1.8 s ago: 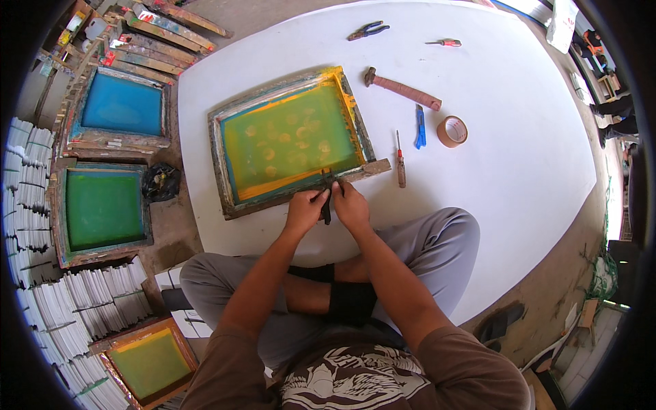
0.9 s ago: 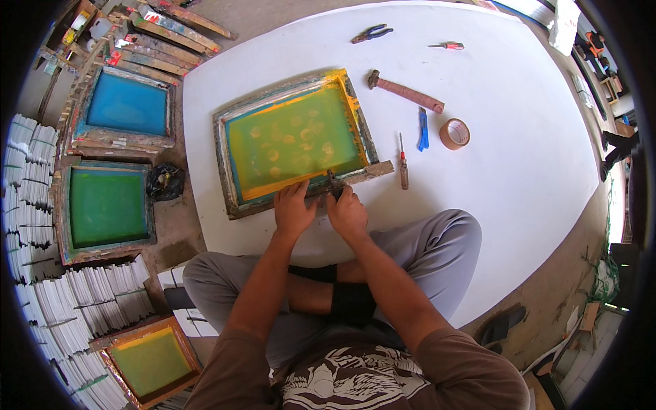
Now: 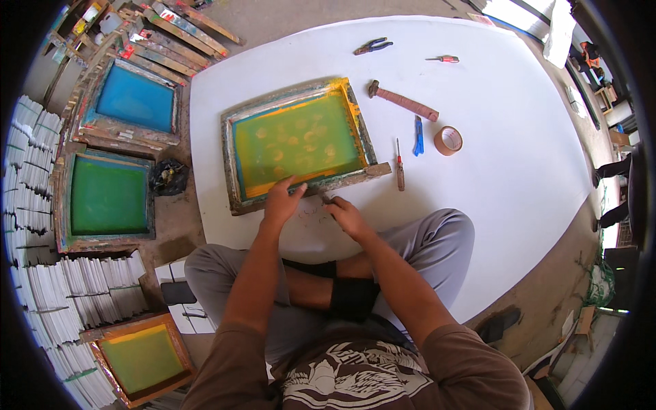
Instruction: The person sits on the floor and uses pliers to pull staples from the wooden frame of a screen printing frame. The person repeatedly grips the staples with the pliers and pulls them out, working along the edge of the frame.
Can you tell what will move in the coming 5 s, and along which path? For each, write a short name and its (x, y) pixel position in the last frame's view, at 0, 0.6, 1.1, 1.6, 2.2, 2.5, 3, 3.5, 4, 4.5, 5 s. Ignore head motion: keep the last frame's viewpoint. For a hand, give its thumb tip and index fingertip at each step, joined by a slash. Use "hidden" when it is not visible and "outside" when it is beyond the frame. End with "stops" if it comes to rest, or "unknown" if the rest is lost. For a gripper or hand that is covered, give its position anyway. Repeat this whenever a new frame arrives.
black-handled pliers: (328, 202) (326, 212) (352, 197) (348, 198) (346, 197) (342, 198) (341, 198) (341, 199) (342, 194) (343, 191) (343, 199)
left hand: (304, 189)/(293, 178) (313, 196)/(308, 191) (330, 186)/(327, 181) (327, 185)/(323, 186) (324, 194)/(328, 188) (325, 197)/(327, 188) (326, 198)/(327, 186) (328, 201)/(327, 188) (339, 203)/(341, 200) (334, 197)/(349, 204) (329, 199)/(338, 202)
right hand: (323, 212)/(331, 208) (328, 213)/(335, 211) (352, 196)/(361, 197) (347, 197)/(355, 196) (346, 197)/(352, 198) (342, 200)/(351, 199) (342, 198)/(349, 199) (343, 199)/(349, 200) (340, 200)/(344, 196) (343, 196)/(349, 200) (345, 196)/(341, 201)

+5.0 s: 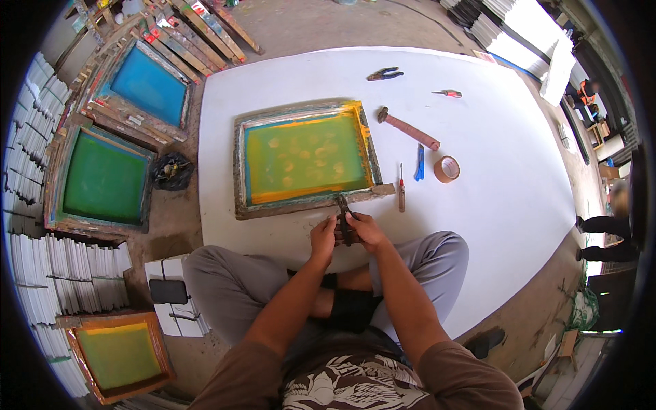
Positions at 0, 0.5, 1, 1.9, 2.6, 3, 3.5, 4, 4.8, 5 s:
black-handled pliers: (344, 216) (339, 214) (342, 214) (344, 203) (344, 208) (319, 234) (315, 231) (336, 208) stops
left hand: (332, 215)/(339, 219) (328, 215)/(332, 216) (322, 208)/(314, 196) (324, 211)/(317, 193) (326, 208)/(315, 193) (292, 193)/(284, 191) (313, 208)/(316, 216) (333, 220)/(334, 216) stops
right hand: (347, 213)/(342, 218) (344, 209)/(339, 215) (339, 212)/(337, 214) (344, 220)/(355, 210) (337, 223)/(342, 219) (314, 237)/(319, 241) (320, 228)/(322, 234) (339, 203)/(346, 202) (332, 214)/(344, 208) (334, 213)/(347, 205)

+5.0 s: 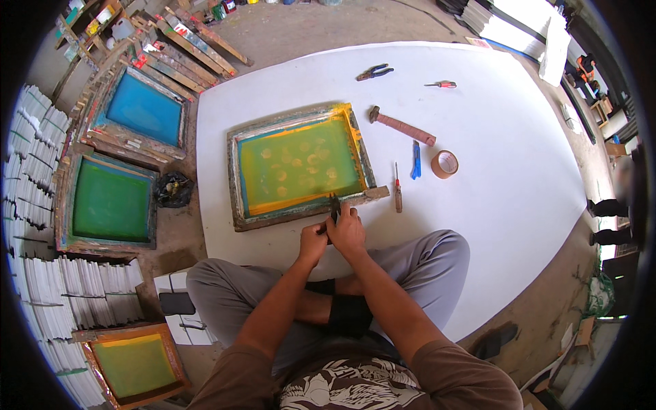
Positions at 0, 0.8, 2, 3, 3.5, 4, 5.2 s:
black-handled pliers: (334, 209) (335, 206) (319, 240) (337, 222) (338, 217) (339, 218) (327, 212)
left hand: (331, 227)/(332, 225) (308, 215)/(298, 204) (300, 218)/(295, 218) (327, 203)/(324, 202) (323, 200)/(320, 199) (325, 195)/(320, 194) (316, 209)/(326, 220)
right hand: (331, 219)/(343, 209) (335, 220)/(345, 210) (313, 245)/(321, 244) (337, 222)/(338, 227) (338, 217)/(339, 222) (341, 218)/(342, 223) (323, 217)/(340, 214)

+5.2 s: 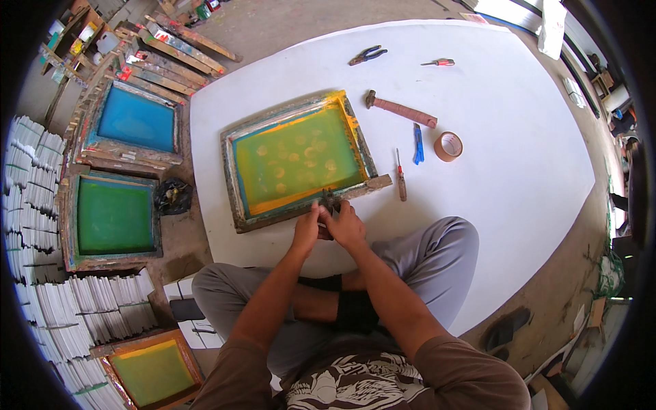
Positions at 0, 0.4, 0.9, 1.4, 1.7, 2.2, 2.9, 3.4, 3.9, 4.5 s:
black-handled pliers: (329, 205) (332, 202) (335, 203) (318, 233) (319, 237) (325, 214) (325, 208) (327, 209) (327, 201) (330, 208)
left hand: (317, 204)/(329, 213) (309, 206)/(299, 192) (310, 215)/(302, 200) (280, 196)/(273, 193) (301, 201)/(295, 197) (313, 202)/(309, 203) (323, 218)/(321, 218) (322, 232)/(319, 220) (305, 220)/(294, 199) (306, 216)/(295, 204)
right hand: (325, 211)/(342, 206) (330, 216)/(343, 210) (340, 217)/(342, 209) (314, 241)/(323, 234) (319, 237)/(322, 239) (329, 208)/(332, 218) (318, 210)/(335, 206) (321, 215)/(336, 212) (328, 216)/(339, 209) (333, 226)/(337, 217)

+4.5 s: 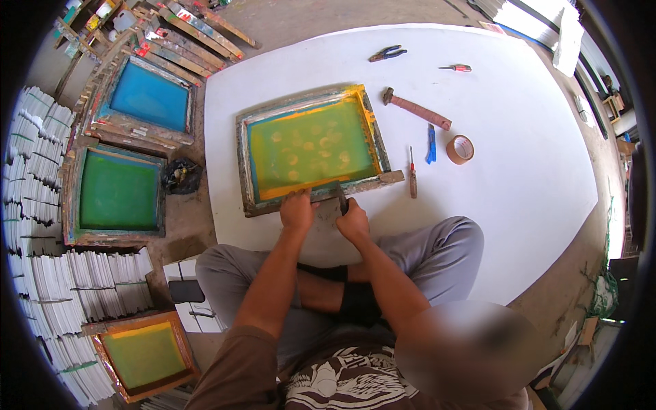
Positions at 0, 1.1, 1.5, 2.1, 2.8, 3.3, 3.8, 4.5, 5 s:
black-handled pliers: (341, 199) (327, 228) (344, 205) (351, 203) (354, 202) (354, 202) (352, 204) (338, 205) (335, 201)
left hand: (316, 205)/(306, 192) (323, 199)/(317, 197) (328, 200)/(325, 198) (331, 189)/(329, 186) (330, 187)/(329, 185) (334, 190)/(335, 184) (333, 190)/(332, 187) (330, 202)/(327, 197) (332, 208)/(330, 199)
right hand: (342, 217)/(347, 209) (326, 226)/(330, 224) (346, 201)/(349, 209) (353, 204)/(355, 210) (355, 203)/(358, 209) (355, 204)/(358, 209) (353, 204)/(356, 209) (343, 204)/(344, 210) (337, 200)/(338, 205)

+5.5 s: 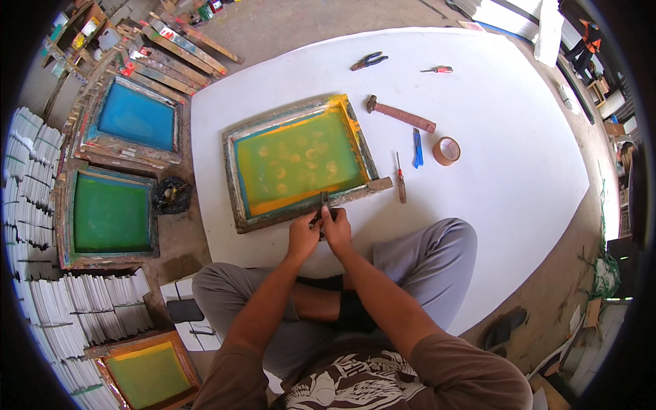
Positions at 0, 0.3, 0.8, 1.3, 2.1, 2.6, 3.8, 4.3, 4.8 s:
black-handled pliers: (324, 211) (323, 211) (332, 204) (336, 215) (319, 242) (321, 238) (322, 212) (328, 203) (331, 205)
left hand: (320, 220)/(317, 212) (321, 229)/(317, 225) (302, 218)/(292, 207) (307, 215)/(293, 205) (301, 204)/(295, 202) (311, 207)/(314, 220) (327, 234)/(325, 229) (300, 221)/(287, 203) (300, 220)/(292, 206)
right hand: (323, 209)/(332, 213) (312, 214)/(331, 217) (326, 215)/(340, 211) (329, 224)/(332, 218) (316, 244)/(321, 239) (319, 239)/(326, 239) (313, 213)/(334, 211) (322, 217)/(338, 211) (328, 219)/(333, 214)

